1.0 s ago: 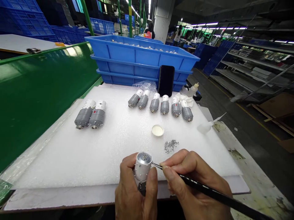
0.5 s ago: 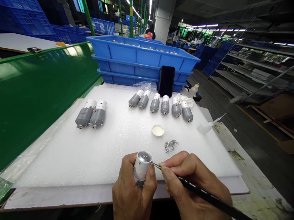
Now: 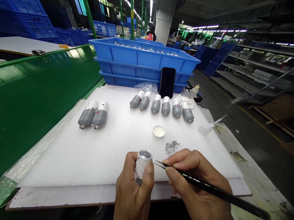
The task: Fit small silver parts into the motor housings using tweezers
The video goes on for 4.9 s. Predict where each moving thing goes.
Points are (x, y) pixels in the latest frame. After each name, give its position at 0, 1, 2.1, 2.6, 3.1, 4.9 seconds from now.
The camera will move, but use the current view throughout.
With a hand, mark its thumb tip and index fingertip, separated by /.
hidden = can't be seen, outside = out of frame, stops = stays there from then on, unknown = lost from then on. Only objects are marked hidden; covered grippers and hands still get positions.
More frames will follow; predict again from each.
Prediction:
white and grey motor housing: (143, 166) (153, 190) hidden hidden hidden (149, 179)
black tweezers: (209, 188) (215, 187) (201, 164) (201, 164) (200, 156) (211, 189)
left hand: (150, 157)/(148, 166) (147, 163)/(168, 194) unknown
right hand: (168, 165)/(175, 175) (174, 174)/(184, 177) (178, 155)/(183, 159) (179, 156)/(184, 160) (177, 151)/(184, 157) (175, 178)/(184, 186)

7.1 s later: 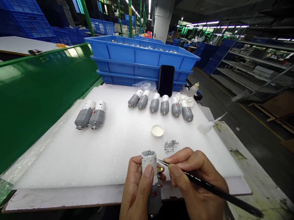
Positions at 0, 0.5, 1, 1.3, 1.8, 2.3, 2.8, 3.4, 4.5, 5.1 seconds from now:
white and grey motor housing: hidden hidden (143, 172) (142, 171) (142, 169) (142, 168) (137, 193) (142, 190) (154, 195) (157, 194)
black tweezers: (208, 186) (207, 186) (206, 193) (208, 193) (205, 189) (204, 187) (217, 177) (206, 167) (217, 189) (214, 194)
right hand: (173, 163)/(180, 176) (172, 163)/(178, 176) (169, 169)/(178, 184) (168, 169)/(174, 182) (167, 167)/(171, 180) (166, 165)/(173, 179) (185, 162)/(192, 169) (180, 154)/(185, 163) (186, 172)/(194, 177) (174, 181)/(183, 183)

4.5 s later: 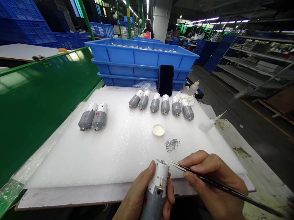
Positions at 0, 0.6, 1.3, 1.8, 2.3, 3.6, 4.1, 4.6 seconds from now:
white and grey motor housing: (156, 192) (158, 192) (158, 191) (156, 191) (151, 187) (149, 178) (145, 175) (145, 176)
black tweezers: (216, 185) (212, 189) (199, 193) (183, 194) (206, 163) (211, 173) (214, 188) (203, 168)
left hand: (155, 160)/(173, 200) (156, 164)/(175, 202) (157, 163)/(169, 200) (159, 159)/(162, 207) (155, 161)/(164, 179) (165, 162)/(157, 161) (161, 161)/(151, 158) (163, 162)/(151, 158)
right hand: (186, 169)/(194, 174) (174, 178)/(182, 180) (173, 179)/(177, 188) (170, 185)/(167, 193) (179, 156)/(185, 161) (179, 160)/(186, 166) (176, 170)/(185, 178) (175, 166)/(183, 171)

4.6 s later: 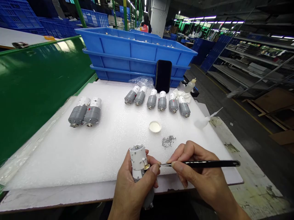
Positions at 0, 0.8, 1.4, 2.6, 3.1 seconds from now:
white and grey motor housing: (141, 173) (138, 175) (137, 175) (141, 181) (148, 180)
black tweezers: (200, 164) (197, 161) (195, 163) (174, 123) (210, 173)
left hand: (159, 159)/(148, 155) (158, 161)/(146, 155) (156, 160)/(144, 155) (135, 155)/(150, 157) (138, 156)/(154, 153)
right hand: (172, 163)/(180, 168) (171, 163)/(180, 168) (168, 164)/(177, 168) (161, 122)/(167, 127) (168, 157)/(177, 171)

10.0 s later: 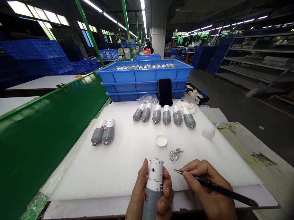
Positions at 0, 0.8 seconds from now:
white and grey motor housing: (153, 191) (166, 195)
black tweezers: (215, 188) (221, 189)
left hand: (150, 159)/(167, 176) (159, 164)/(178, 203)
right hand: (185, 171)/(191, 182) (184, 179)/(194, 177)

